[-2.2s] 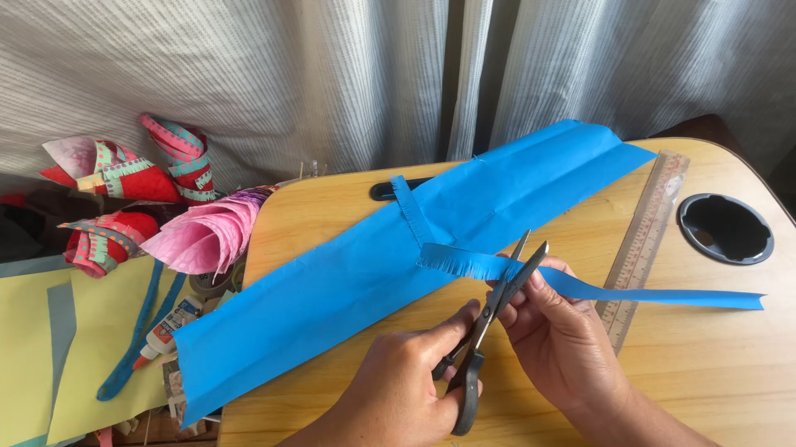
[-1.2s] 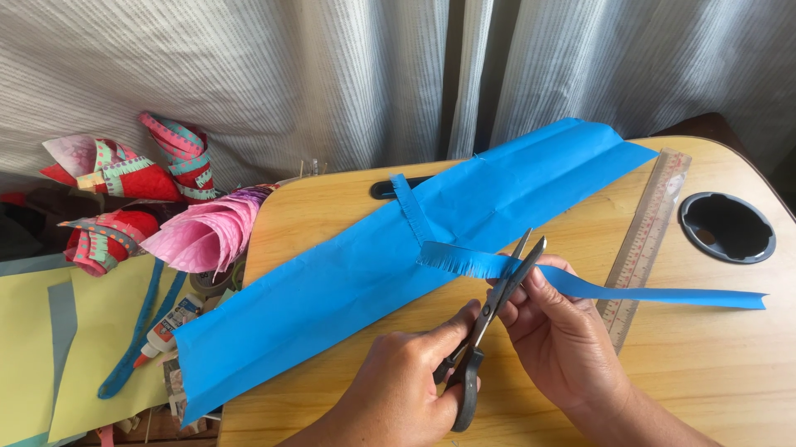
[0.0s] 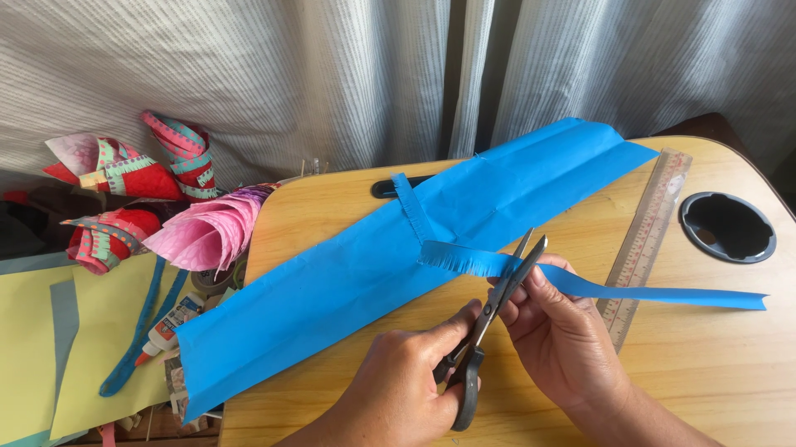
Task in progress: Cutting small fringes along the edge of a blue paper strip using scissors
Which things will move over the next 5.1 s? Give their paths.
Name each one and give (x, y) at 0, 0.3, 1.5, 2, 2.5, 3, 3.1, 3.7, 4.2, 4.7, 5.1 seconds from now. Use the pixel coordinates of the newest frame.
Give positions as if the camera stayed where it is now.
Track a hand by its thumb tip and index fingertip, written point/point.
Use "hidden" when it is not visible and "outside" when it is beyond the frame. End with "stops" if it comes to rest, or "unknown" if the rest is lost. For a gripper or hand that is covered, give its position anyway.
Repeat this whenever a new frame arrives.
black-handled scissors: (488, 313) (489, 315) (461, 380) (434, 386) (402, 400) stops
narrow fringed blue paper strip: (498, 264) (498, 265) (521, 244) (495, 275) (468, 290) (467, 291) (470, 292) (462, 300) (455, 299) (455, 297) (452, 286)
left hand: (465, 372)/(484, 303) (459, 377)/(481, 301) (409, 405)/(441, 390) (384, 397)/(392, 401) (455, 374)/(451, 321) (436, 299)/(443, 304) (437, 299)/(444, 304) (447, 310)/(455, 295) (453, 314)/(454, 308) (461, 324)/(456, 300) (414, 274)/(449, 308)
right hand: (532, 272)/(529, 272) (532, 276)/(536, 277) (557, 253)/(554, 256) (519, 280)/(518, 278) (498, 293)/(500, 292) (506, 290)/(505, 286) (504, 291)/(504, 281) (492, 300)/(483, 300) (488, 298)/(473, 297) (487, 294)/(466, 286) (492, 287)/(484, 294)

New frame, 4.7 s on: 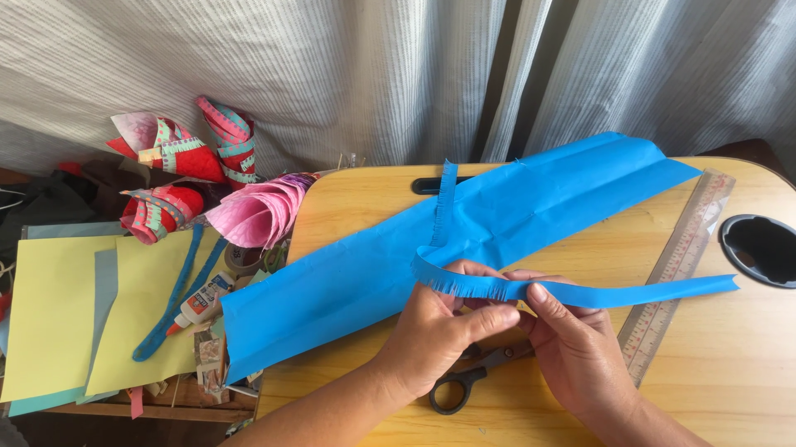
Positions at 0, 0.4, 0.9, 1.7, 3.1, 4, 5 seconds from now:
black-handled scissors: (481, 365) (481, 365) (495, 358) (506, 361) (549, 303) (537, 301) (538, 302)
narrow fringed blue paper strip: (507, 289) (506, 278) (542, 246) (554, 247) (554, 254) (534, 259) (534, 254)
left hand: (516, 314)/(511, 291) (476, 261)/(503, 297) (443, 363)/(446, 370) (439, 351)/(457, 360) (527, 376)/(520, 324) (517, 365)/(532, 303) (510, 362)/(535, 287)
right hand: (536, 290)/(516, 281) (543, 283)/(535, 289) (581, 260)/(571, 260) (591, 252)/(573, 262) (585, 264)/(577, 265) (558, 279)/(553, 277) (558, 278)/(552, 273)

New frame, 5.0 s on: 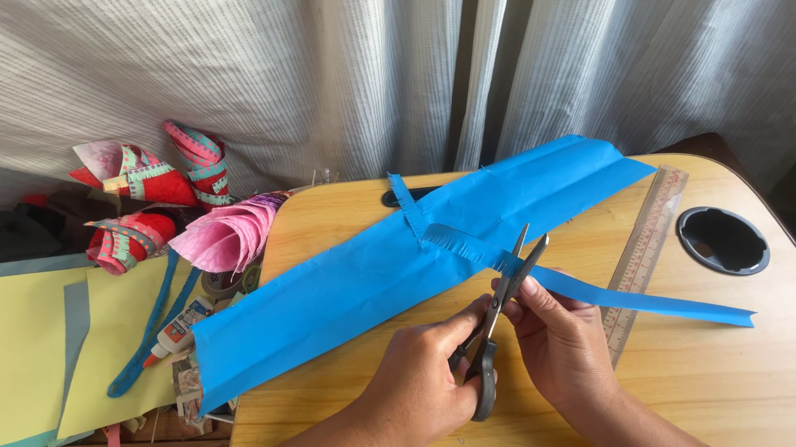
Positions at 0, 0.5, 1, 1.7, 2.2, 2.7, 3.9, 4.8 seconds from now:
left hand: (479, 370)/(500, 293) (470, 367)/(489, 293) (465, 363)/(481, 292) (491, 375)/(508, 303) (487, 375)/(504, 303) (488, 375)/(501, 306) (477, 375)/(490, 300) (477, 368)/(493, 302)
right hand: (525, 282)/(518, 277) (525, 282)/(520, 276) (524, 281)/(523, 279) (526, 280)/(521, 279) (525, 281)/(521, 276) (524, 281)/(521, 278) (523, 281)/(518, 279) (528, 284)/(549, 233)

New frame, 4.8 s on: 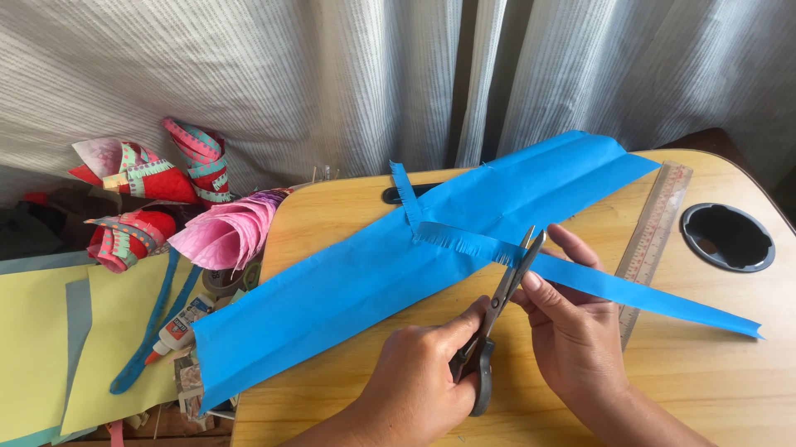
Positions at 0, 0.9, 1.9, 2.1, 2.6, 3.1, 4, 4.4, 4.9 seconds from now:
left hand: (477, 365)/(494, 299) (483, 374)/(496, 303) (461, 368)/(477, 290) (471, 369)/(490, 297) (462, 361)/(485, 297) (457, 363)/(475, 292) (466, 370)/(486, 301) (464, 367)/(484, 299) (455, 361)/(476, 292)
right hand: (529, 281)/(551, 230) (531, 277)/(547, 259) (529, 277)/(544, 257) (529, 276)/(543, 257) (526, 274)/(538, 257) stops

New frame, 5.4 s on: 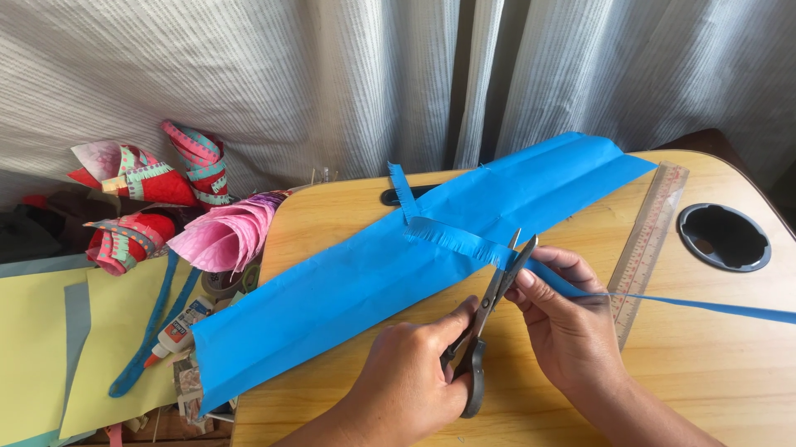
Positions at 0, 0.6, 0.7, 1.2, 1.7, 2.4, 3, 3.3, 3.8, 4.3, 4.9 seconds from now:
left hand: (464, 373)/(482, 301) (459, 364)/(478, 298) (455, 365)/(474, 294) (466, 370)/(482, 300) (465, 371)/(485, 303) (461, 375)/(479, 301) (455, 366)/(475, 297) (460, 363)/(481, 302) (448, 362)/(469, 293) (457, 362)/(467, 292) (457, 363)/(476, 298)

